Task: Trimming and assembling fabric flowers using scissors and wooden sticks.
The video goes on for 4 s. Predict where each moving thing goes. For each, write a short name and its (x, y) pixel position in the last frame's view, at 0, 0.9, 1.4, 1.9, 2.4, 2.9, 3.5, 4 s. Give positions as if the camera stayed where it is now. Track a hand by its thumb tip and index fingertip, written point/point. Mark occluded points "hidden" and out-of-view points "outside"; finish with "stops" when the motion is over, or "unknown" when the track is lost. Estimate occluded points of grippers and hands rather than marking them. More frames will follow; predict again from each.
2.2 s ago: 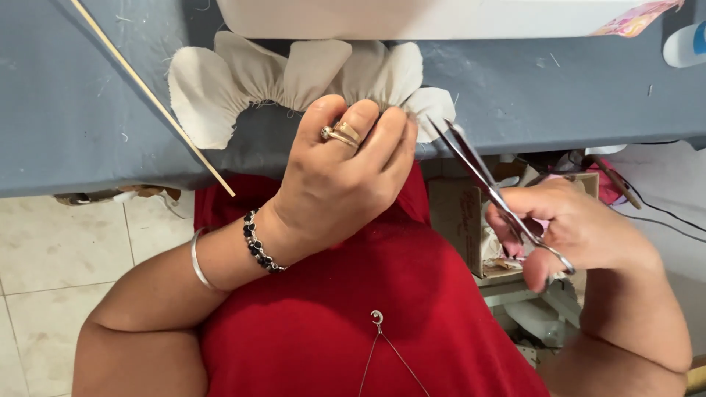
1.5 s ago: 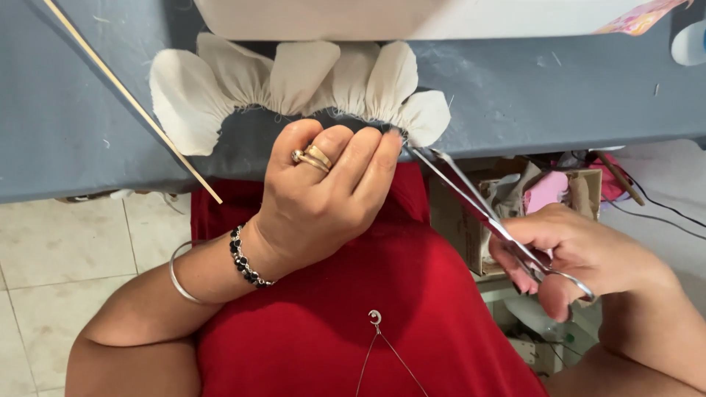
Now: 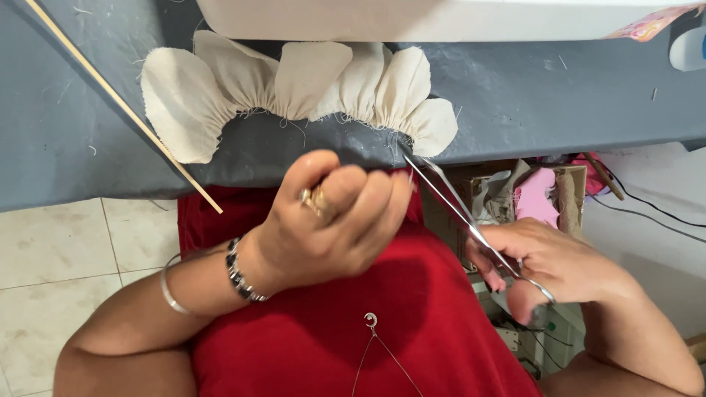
silver metal scissors: (474, 232) (489, 220) (486, 205) (486, 211) (491, 199) (487, 197) (532, 225) (505, 200)
left hand: (399, 183)/(397, 181) (346, 146)/(350, 196) (368, 160)/(370, 170) (383, 146)/(364, 150) (355, 141)/(358, 169) (380, 169)/(379, 173) (429, 171)/(426, 173) (409, 175)/(418, 172)
right hand: (516, 303)/(500, 272) (532, 293)/(524, 269) (517, 280)/(516, 248) (523, 289)/(526, 254) (526, 270)/(528, 245) (506, 271)/(529, 236) (587, 310)/(567, 269) (553, 277)/(557, 224)

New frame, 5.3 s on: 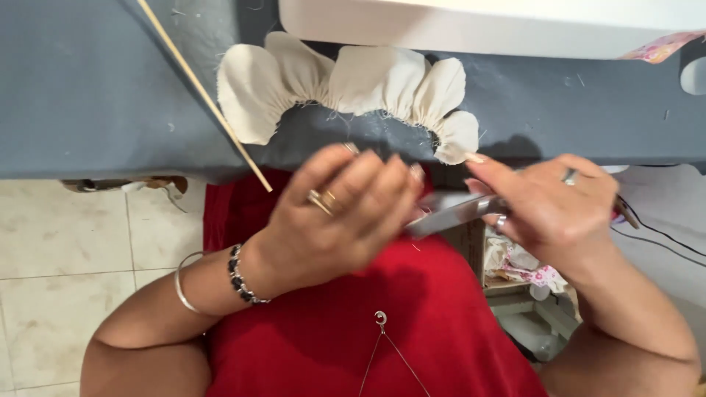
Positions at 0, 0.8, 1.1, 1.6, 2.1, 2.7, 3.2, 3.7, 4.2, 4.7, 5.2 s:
silver metal scissors: (483, 205) (455, 131) (468, 133) (514, 154) (503, 149) (394, 116) (392, 107) (545, 127) (524, 118) stops
gathered cream fabric petal strip: (355, 81) (364, 79) (367, 78) (373, 85) (370, 90) (362, 81) (370, 80) (377, 91) stops
left hand: (419, 211)/(416, 172) (413, 193)/(365, 120) (411, 186)/(358, 122) (425, 189)/(375, 111) (406, 199)/(330, 123) (392, 215)/(328, 113) (411, 219)/(341, 118) (382, 246)/(349, 161) outside (373, 332)/(371, 159) outside/(597, 374)
right hand: (478, 181)/(475, 158) (454, 134)/(442, 107) (470, 136)/(470, 131) (507, 203)/(530, 156) (513, 184)/(561, 156) (422, 206)/(394, 125) (418, 204)/(408, 130) (582, 169)/(565, 140) (625, 252)/(605, 198) (518, 243)/outside (650, 235)/(574, 198)

